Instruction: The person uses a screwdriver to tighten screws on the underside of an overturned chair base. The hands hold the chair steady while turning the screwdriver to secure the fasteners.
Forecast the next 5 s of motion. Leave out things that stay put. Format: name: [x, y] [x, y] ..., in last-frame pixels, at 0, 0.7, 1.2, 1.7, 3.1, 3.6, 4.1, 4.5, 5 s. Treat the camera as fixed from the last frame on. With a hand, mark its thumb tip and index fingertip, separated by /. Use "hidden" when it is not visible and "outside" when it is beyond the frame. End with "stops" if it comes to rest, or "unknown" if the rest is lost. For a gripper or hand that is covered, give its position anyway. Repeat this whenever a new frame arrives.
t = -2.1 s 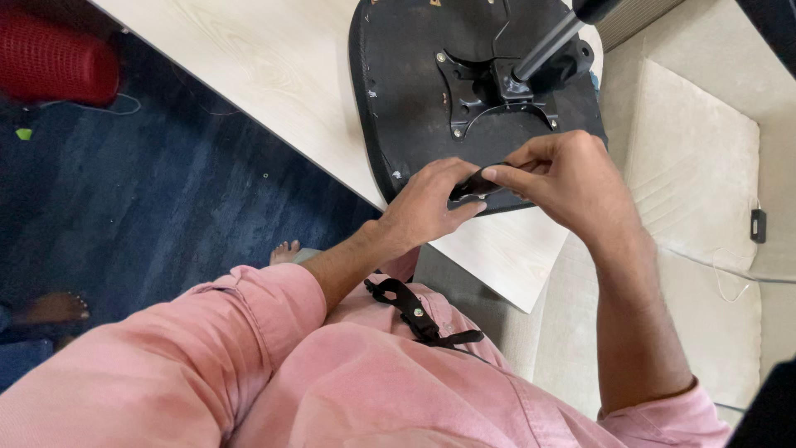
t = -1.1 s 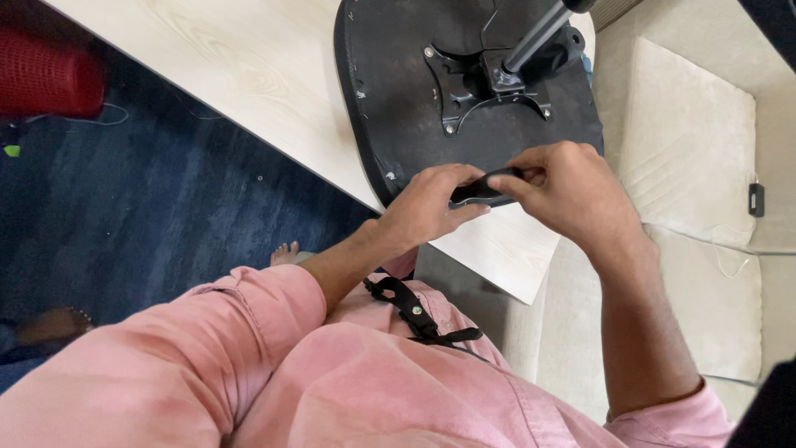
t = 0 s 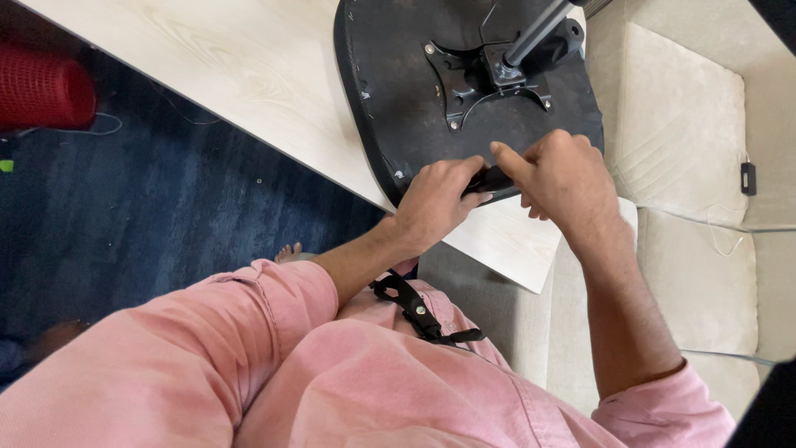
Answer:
black-handled screwdriver: [489, 179] [475, 191] stops
left hand: [485, 199]/[477, 181] [468, 205]/[469, 192] [443, 204]/[439, 206] [446, 207]/[438, 206] [438, 205]/[434, 205] [446, 206]/[435, 205] [441, 206]/[435, 203] [445, 206]/[433, 205] [436, 208]/[437, 203]
right hand: [501, 155]/[525, 187] [485, 178]/[512, 194] [495, 156]/[505, 205] [479, 179]/[515, 209] [480, 176]/[510, 189] [491, 147]/[514, 211] [488, 198]/[489, 172] [493, 163]/[524, 200] [496, 206]/[492, 172]

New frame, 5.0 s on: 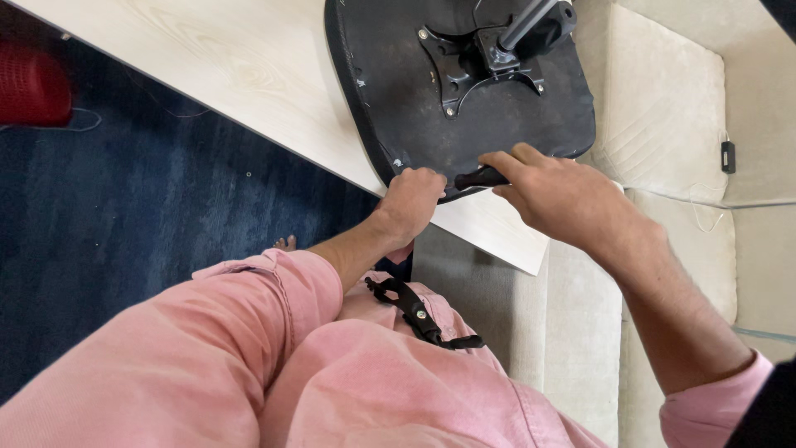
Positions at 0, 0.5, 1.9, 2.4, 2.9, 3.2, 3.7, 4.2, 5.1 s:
right hand: [498, 195]/[493, 159] [477, 163]/[499, 175] [504, 140]/[524, 187] [494, 178]/[497, 153] [478, 164]/[510, 182] [470, 145]/[512, 183] [517, 177]/[497, 154] [479, 162]/[507, 163] [467, 187]/[459, 171]

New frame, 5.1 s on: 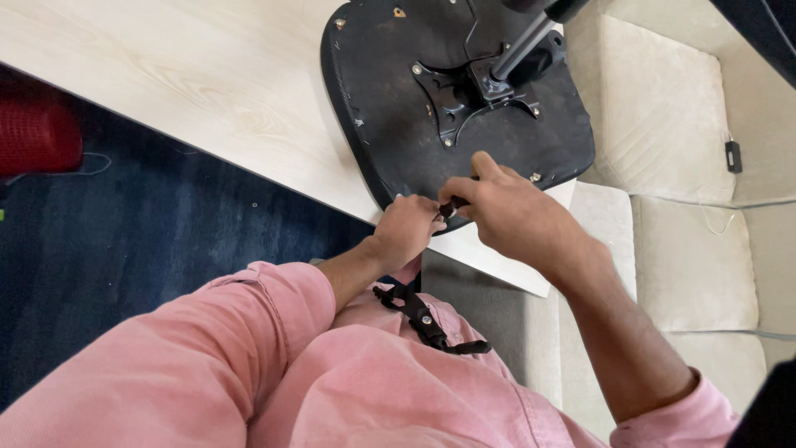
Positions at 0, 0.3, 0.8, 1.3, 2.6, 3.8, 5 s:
black-handled screwdriver: [456, 202] [469, 200] [466, 195] [471, 201] [485, 190] [474, 195] [467, 199]
right hand: [458, 214]/[450, 199] [463, 184]/[488, 186] [469, 202]/[470, 175] [480, 216]/[462, 193] [497, 187]/[513, 163] [488, 196]/[512, 171] [479, 199]/[468, 183]

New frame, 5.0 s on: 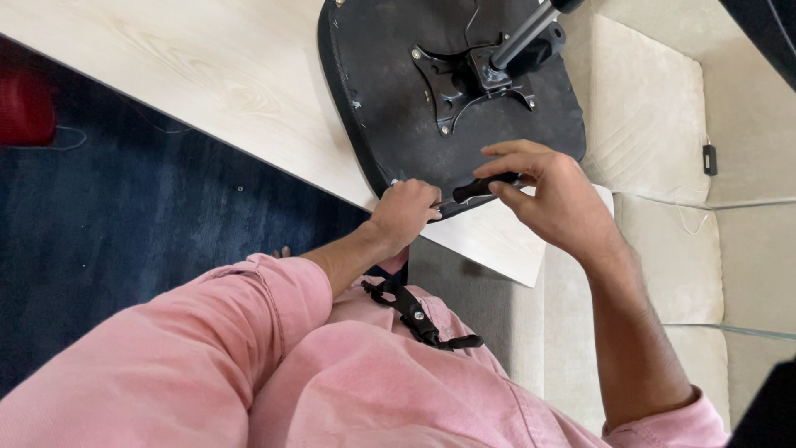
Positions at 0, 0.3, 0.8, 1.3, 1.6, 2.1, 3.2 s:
black-handled screwdriver: [479, 188] [481, 188] [480, 185] [470, 166] [470, 177] [475, 169] [481, 181]
left hand: [441, 216]/[432, 206] [441, 212]/[436, 201] [434, 204]/[435, 202] [417, 204]/[434, 195] [422, 205]/[434, 198] [420, 203]/[431, 196] [434, 209]/[430, 211]
right hand: [492, 189]/[481, 172] [496, 170]/[510, 173] [483, 171]/[495, 158] [489, 173]/[495, 136] [483, 181]/[469, 157] [493, 178]/[478, 149] [497, 183]/[497, 163]

